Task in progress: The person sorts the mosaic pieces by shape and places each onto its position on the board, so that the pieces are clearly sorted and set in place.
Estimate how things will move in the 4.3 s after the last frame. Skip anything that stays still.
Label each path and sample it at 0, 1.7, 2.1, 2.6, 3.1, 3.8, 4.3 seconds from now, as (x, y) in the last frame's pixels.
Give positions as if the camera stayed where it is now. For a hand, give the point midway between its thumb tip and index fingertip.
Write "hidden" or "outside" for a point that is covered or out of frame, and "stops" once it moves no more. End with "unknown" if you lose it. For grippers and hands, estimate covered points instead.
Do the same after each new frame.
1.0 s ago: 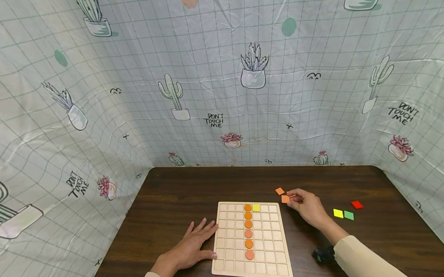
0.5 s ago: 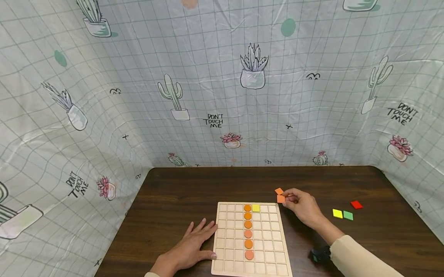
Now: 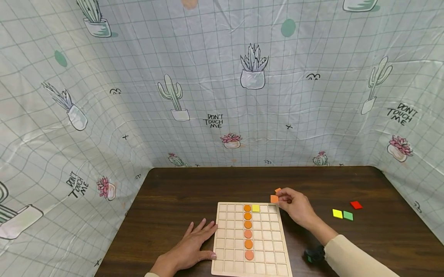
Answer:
orange square tile: (274, 199) (256, 215) stops
right hand: (277, 198) (259, 214) (259, 215) (259, 215) (260, 212) (276, 196) (289, 191)

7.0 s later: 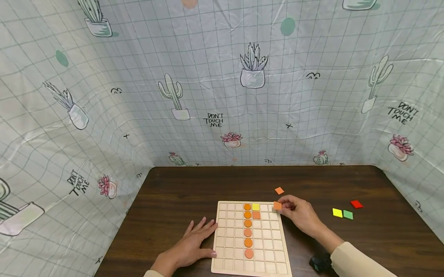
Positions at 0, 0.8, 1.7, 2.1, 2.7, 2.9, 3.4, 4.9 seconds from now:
orange square tile: (277, 206) (261, 219) (256, 223) stops
right hand: (279, 204) (262, 216) (258, 222) (258, 223) (261, 216) (264, 212) (278, 195) (281, 191)

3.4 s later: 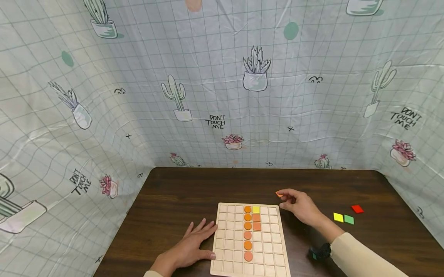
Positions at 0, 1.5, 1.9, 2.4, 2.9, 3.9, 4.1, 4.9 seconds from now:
orange square tile: (280, 195) (281, 195) (284, 195) (287, 194) (286, 198) (282, 208) (278, 213) (264, 230)
right hand: (279, 198) (282, 194) (285, 194) (288, 194) (288, 198) (284, 207) (280, 212) (266, 228)

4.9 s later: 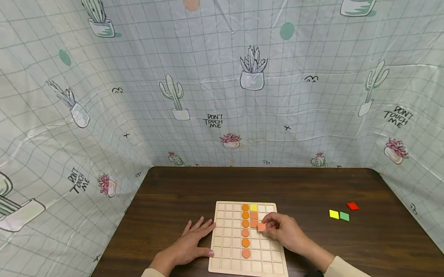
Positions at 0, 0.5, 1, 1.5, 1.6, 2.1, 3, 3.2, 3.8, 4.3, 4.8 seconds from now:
orange square tile: (262, 227) (258, 231) (255, 233) stops
right hand: (264, 226) (260, 230) (257, 233) (257, 233) (257, 233) (258, 233) (261, 222) (264, 218) (283, 209) (308, 206) (329, 207)

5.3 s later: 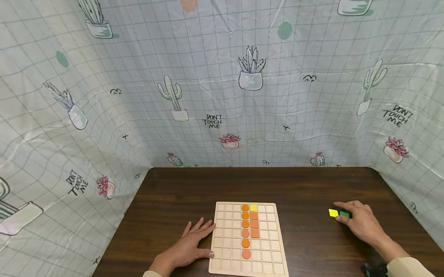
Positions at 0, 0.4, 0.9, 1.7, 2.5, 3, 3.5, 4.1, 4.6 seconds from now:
yellow square tile: (334, 213) (332, 212) (323, 211) (301, 203) (283, 217) (274, 224) (265, 232) (259, 243) (257, 243)
right hand: (335, 208) (332, 210) (322, 210) (302, 203) (285, 216) (277, 223) (267, 231) (260, 241) (259, 243)

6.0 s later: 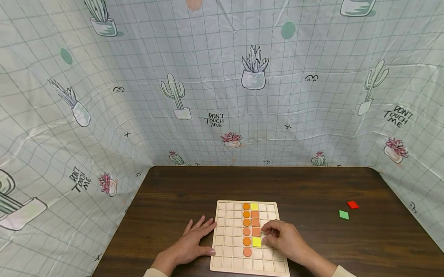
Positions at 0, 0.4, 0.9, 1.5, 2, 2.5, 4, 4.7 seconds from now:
right hand: (263, 234) (277, 220) (306, 209) (334, 204) (344, 206) (344, 207) (345, 208) (339, 210)

